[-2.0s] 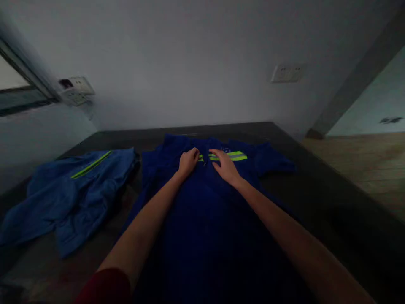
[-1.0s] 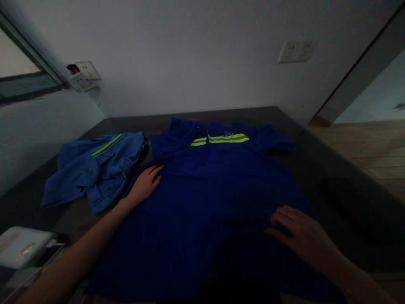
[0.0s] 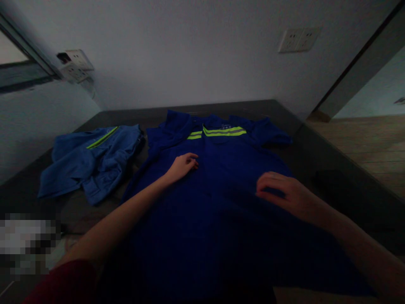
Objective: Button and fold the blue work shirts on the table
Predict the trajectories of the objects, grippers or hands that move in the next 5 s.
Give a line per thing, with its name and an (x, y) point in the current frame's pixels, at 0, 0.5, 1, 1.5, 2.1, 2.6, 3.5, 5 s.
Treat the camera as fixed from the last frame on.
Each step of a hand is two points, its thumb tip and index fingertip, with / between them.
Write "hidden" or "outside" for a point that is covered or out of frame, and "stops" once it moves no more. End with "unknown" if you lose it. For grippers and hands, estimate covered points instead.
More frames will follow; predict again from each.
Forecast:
dark blue work shirt with reflective stripe: (206, 187) (203, 185) (203, 178) (202, 178) (203, 177) (203, 177) (205, 178) (205, 181)
left hand: (196, 161)/(200, 159) (204, 159)/(204, 160) (204, 156)/(204, 156) (204, 154)/(203, 156) (203, 154)/(202, 156) (203, 152)/(202, 155) (204, 156)/(204, 159) (205, 158)/(206, 158)
right hand: (258, 195)/(257, 197) (206, 153)/(205, 154) (204, 152)/(206, 153) (203, 151)/(205, 153) (205, 150)/(207, 152) (206, 151)/(206, 152) (207, 153)/(206, 155) (209, 153)/(204, 154)

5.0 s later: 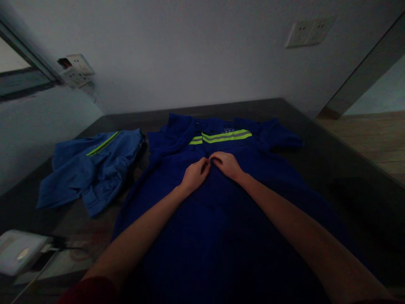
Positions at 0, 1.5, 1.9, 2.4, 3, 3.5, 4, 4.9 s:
left hand: (210, 166)/(211, 165) (212, 177)/(214, 171) (216, 168)/(217, 167) (216, 175)/(217, 174) (217, 172)/(215, 176) stops
right hand: (214, 160)/(208, 161) (233, 141)/(224, 131) (222, 164)/(219, 163) (217, 171)/(218, 171) (218, 169)/(219, 172) (219, 170)/(219, 174) (219, 172)/(220, 173) (218, 173)/(223, 173)

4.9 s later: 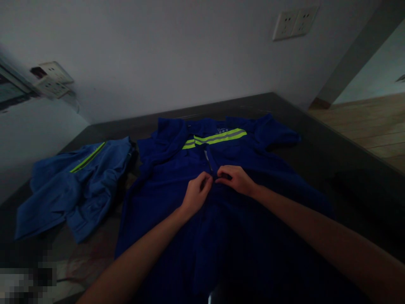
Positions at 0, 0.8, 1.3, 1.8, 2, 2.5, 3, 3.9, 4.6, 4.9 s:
left hand: (212, 178)/(211, 185) (213, 179)/(213, 185) (213, 180)/(214, 186) (210, 178)/(214, 173) (211, 180)/(215, 175) (212, 180)/(214, 179) (211, 177)/(209, 181) (227, 206)/(220, 211) (216, 206)/(208, 214) (219, 213)/(212, 221)
right hand: (214, 180)/(219, 179) (215, 184)/(216, 182) (216, 183)/(219, 184) (216, 179)/(216, 181) (217, 177)/(217, 180) (218, 178)/(215, 180) (220, 170)/(221, 176) (232, 154)/(232, 160) (220, 204)/(221, 209) (217, 209)/(223, 212)

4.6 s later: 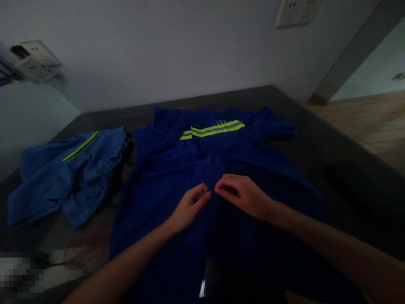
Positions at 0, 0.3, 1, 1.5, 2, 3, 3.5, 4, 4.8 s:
left hand: (212, 192)/(205, 200) (215, 198)/(209, 206) (219, 203)/(207, 208) (215, 196)/(207, 204) (218, 198)/(206, 204) (219, 195)/(205, 204) (218, 197)/(205, 205) (214, 203)/(209, 210) (211, 196)/(216, 190)

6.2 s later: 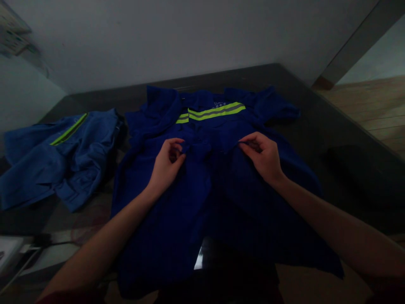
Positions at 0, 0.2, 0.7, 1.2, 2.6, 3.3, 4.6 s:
left hand: (185, 155)/(183, 143) (202, 175)/(209, 167) (216, 191)/(209, 187) (205, 188)/(212, 180) (210, 184)/(202, 196) (210, 180)/(200, 194) (210, 191)/(206, 200)
right hand: (239, 146)/(239, 144) (237, 147)/(237, 146) (235, 151)/(235, 150) (236, 148)/(232, 136) (212, 183)/(215, 188) (213, 184)/(216, 189) (215, 187)/(207, 180)

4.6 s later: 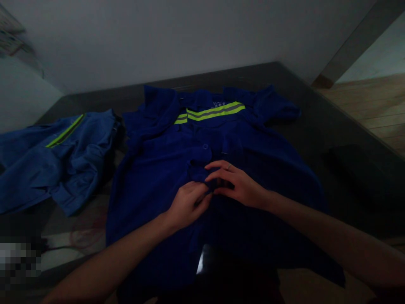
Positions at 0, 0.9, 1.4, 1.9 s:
dark blue work shirt with reflective stripe: (207, 170) (207, 172) (205, 177) (195, 191)
left hand: (209, 195)/(205, 203) (208, 190)/(211, 190) (115, 152)/(129, 157) (119, 189)/(143, 189)
right hand: (214, 190)/(206, 183) (242, 141)/(244, 145) (288, 115)/(285, 124) (291, 130)/(277, 140)

